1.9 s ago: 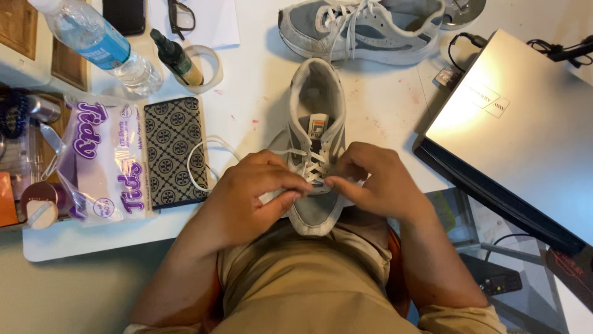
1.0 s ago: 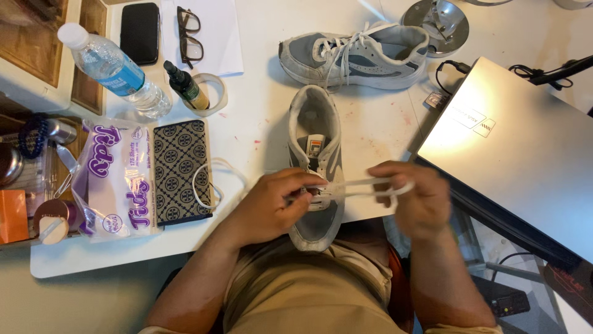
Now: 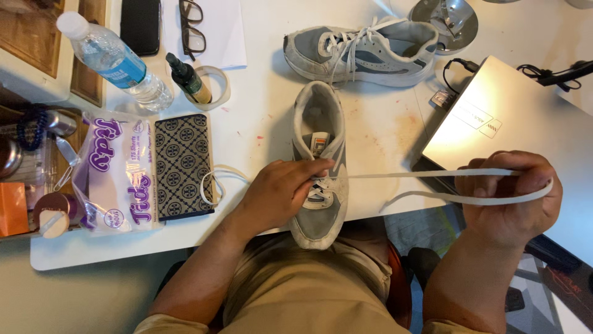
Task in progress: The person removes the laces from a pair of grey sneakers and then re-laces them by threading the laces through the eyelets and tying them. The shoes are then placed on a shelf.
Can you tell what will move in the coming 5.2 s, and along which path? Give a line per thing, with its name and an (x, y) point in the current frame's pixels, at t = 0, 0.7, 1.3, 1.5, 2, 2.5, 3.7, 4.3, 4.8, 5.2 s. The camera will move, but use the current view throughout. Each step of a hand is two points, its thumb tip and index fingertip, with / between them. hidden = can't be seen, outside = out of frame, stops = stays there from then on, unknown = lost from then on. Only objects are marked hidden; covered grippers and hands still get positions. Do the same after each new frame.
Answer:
grey sneaker: (318, 162) (314, 157) (282, 105) (282, 103) (284, 100) (284, 101) (290, 114) (310, 148) (310, 140) (308, 142)
white shoelace: (422, 173) (324, 166) (300, 118) (300, 116) (302, 115) (300, 120) (304, 135) (369, 157) (399, 168) (400, 166)
left hand: (312, 186)/(329, 161) (301, 182)/(320, 169) (284, 130)/(293, 126) (285, 130)/(292, 127) (285, 127)/(291, 124) (284, 129)/(290, 126) (293, 148)/(300, 128) (308, 174)/(310, 150) (306, 164)/(318, 142) (312, 173)/(325, 155)
right hand: (548, 182)/(501, 168) (346, 143)/(336, 140) (317, 105)/(305, 102) (314, 104)/(303, 102) (314, 105)/(304, 109) (314, 108)/(304, 109) (317, 123)/(307, 122) (435, 171)/(399, 164) (548, 196)/(490, 168) (536, 179)/(479, 163)

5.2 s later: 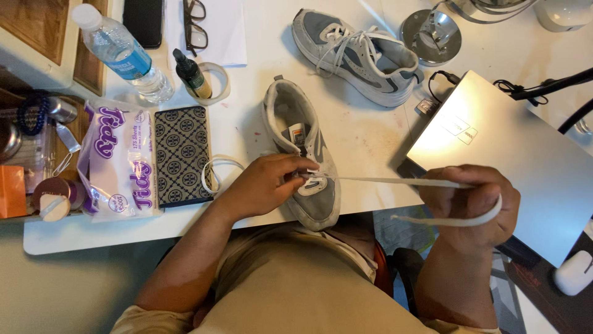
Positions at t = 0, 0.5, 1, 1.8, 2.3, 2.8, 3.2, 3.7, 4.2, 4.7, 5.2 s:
grey sneaker: (301, 153) (281, 162) (287, 169) (276, 178) (268, 173) (277, 166) (286, 164) (297, 169) (304, 171) stops
white shoelace: (385, 181) (281, 171) (292, 179) (278, 193) (251, 191) (258, 195) (267, 177) (285, 191) (300, 193) (303, 192) (306, 194)
left hand: (303, 182)/(316, 166) (183, 224)/(195, 200) (263, 235)/(269, 211) (151, 282)/(169, 248) (209, 210)/(211, 186) (280, 223)/(288, 159) (278, 190)/(285, 188) (274, 177)/(282, 176) (301, 182)/(299, 174) (304, 179)/(302, 176) (313, 178)/(312, 177)
right hand: (496, 198)/(451, 182) (411, 107)/(383, 113) (403, 106)/(374, 109) (381, 120)/(355, 122) (322, 179)/(299, 180) (307, 197)/(283, 200) (288, 181)/(272, 165) (314, 155)/(307, 149) (334, 161)/(333, 163) (341, 164)/(342, 163) (338, 163)/(338, 164)

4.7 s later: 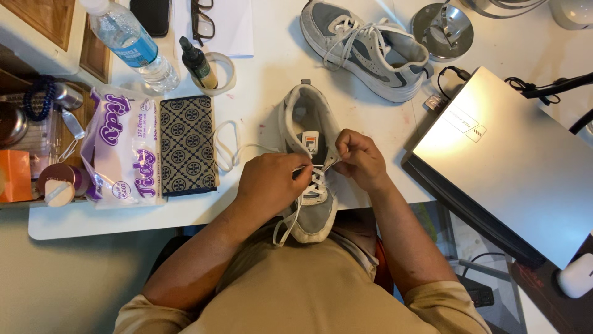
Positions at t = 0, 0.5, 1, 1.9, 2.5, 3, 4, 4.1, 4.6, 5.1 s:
grey sneaker: (310, 161) (309, 161) (309, 162) (313, 164) (313, 163) (308, 163) (323, 169) stops
white shoelace: (309, 184) (311, 185) (315, 183) (358, 164) (323, 179) (316, 177) (372, 174) (377, 174) (359, 171) (333, 176)
left hand: (310, 170)/(308, 167) (319, 170)/(317, 169) (314, 168)/(319, 167) (309, 161)/(320, 175) (306, 168)/(322, 167) (302, 173)/(331, 160) (317, 193)/(340, 165) (318, 193)/(339, 163) (313, 170)/(330, 146) (310, 172)/(317, 160)
right hand: (347, 156)/(348, 155) (344, 155)/(344, 156) (330, 171)/(333, 173) (585, 146)/(568, 153) (368, 170)/(367, 162) (333, 175)/(337, 161) (452, 187)/(468, 178) (472, 192)/(488, 177) (454, 168)/(469, 164) (389, 184)/(379, 178)

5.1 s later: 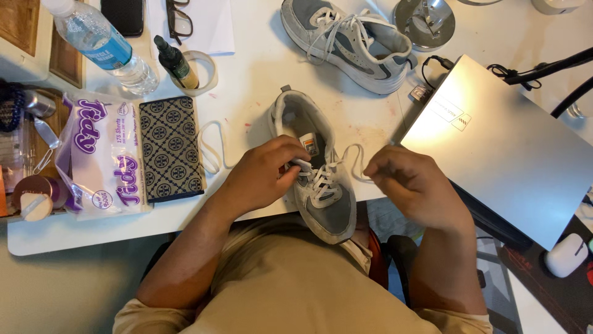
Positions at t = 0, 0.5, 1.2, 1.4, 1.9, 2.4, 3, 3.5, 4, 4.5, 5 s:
white shoelace: (322, 173) (311, 176) (307, 180) (307, 180) (289, 177) (247, 169) (291, 171) (289, 170) (265, 171) (309, 171) (307, 171)
left hand: (298, 170)/(305, 158) (288, 173)/(299, 167) (297, 174)/(290, 168) (296, 173)/(294, 169) (261, 193)/(266, 189) (119, 196)/(126, 196) (277, 171)/(272, 158) (278, 183)/(275, 174) (191, 199)/(187, 192) (289, 172)/(282, 158) (284, 176)/(282, 171)
right hand: (379, 178)/(369, 173) (315, 165)/(310, 148) (308, 170)/(303, 133) (309, 177)/(306, 135) (302, 174)/(306, 139) (298, 166)/(305, 137) (303, 170)/(304, 136) (295, 170)/(301, 138) (299, 171)/(304, 141) (330, 167)/(334, 155) (324, 165)/(320, 168)

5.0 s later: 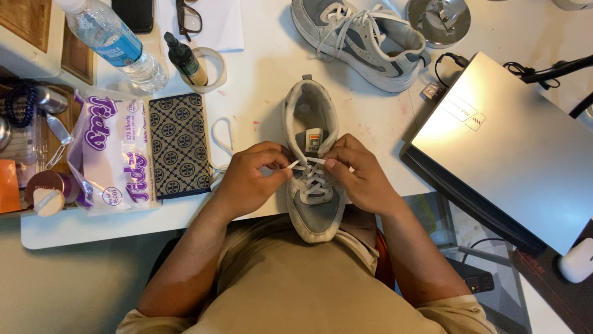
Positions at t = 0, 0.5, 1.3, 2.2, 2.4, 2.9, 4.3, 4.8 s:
left hand: (288, 173)/(286, 168) (266, 182)/(263, 184) (286, 168)/(292, 155) (288, 168)/(293, 154) (290, 168)/(294, 153) (291, 168)/(295, 154) (294, 170)/(298, 158) (295, 171)/(299, 157)
right hand: (328, 163)/(325, 166) (327, 176)/(333, 153) (312, 163)/(309, 154) (322, 175)/(322, 158) (321, 172)/(320, 162) (331, 172)/(323, 160) (311, 167)/(312, 146) (312, 164)/(313, 148)

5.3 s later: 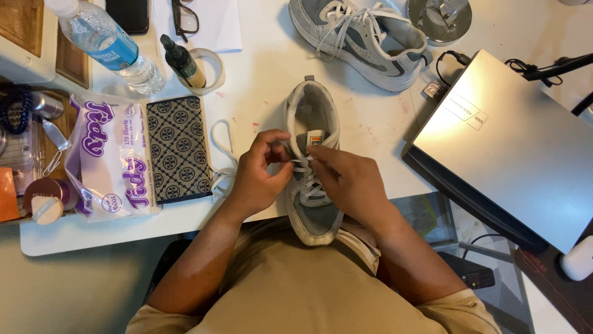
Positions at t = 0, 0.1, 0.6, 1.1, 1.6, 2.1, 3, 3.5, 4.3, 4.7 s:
left hand: (291, 166)/(287, 135) (291, 166)/(287, 140) (295, 172)/(294, 164) (297, 167)/(289, 155) (292, 167)/(287, 159) (298, 176)/(291, 163) (290, 171)/(290, 160) (307, 176)/(313, 159) (303, 173)/(300, 161) (299, 170)/(297, 164)
right hand: (314, 164)/(311, 148) (311, 164)/(308, 147) (312, 167)/(300, 147) (314, 165)/(303, 145) (337, 164)/(326, 134) (353, 162)/(347, 139) (337, 172)/(334, 159) (314, 174)/(311, 164) (316, 171)/(315, 170) (314, 173)/(315, 164)

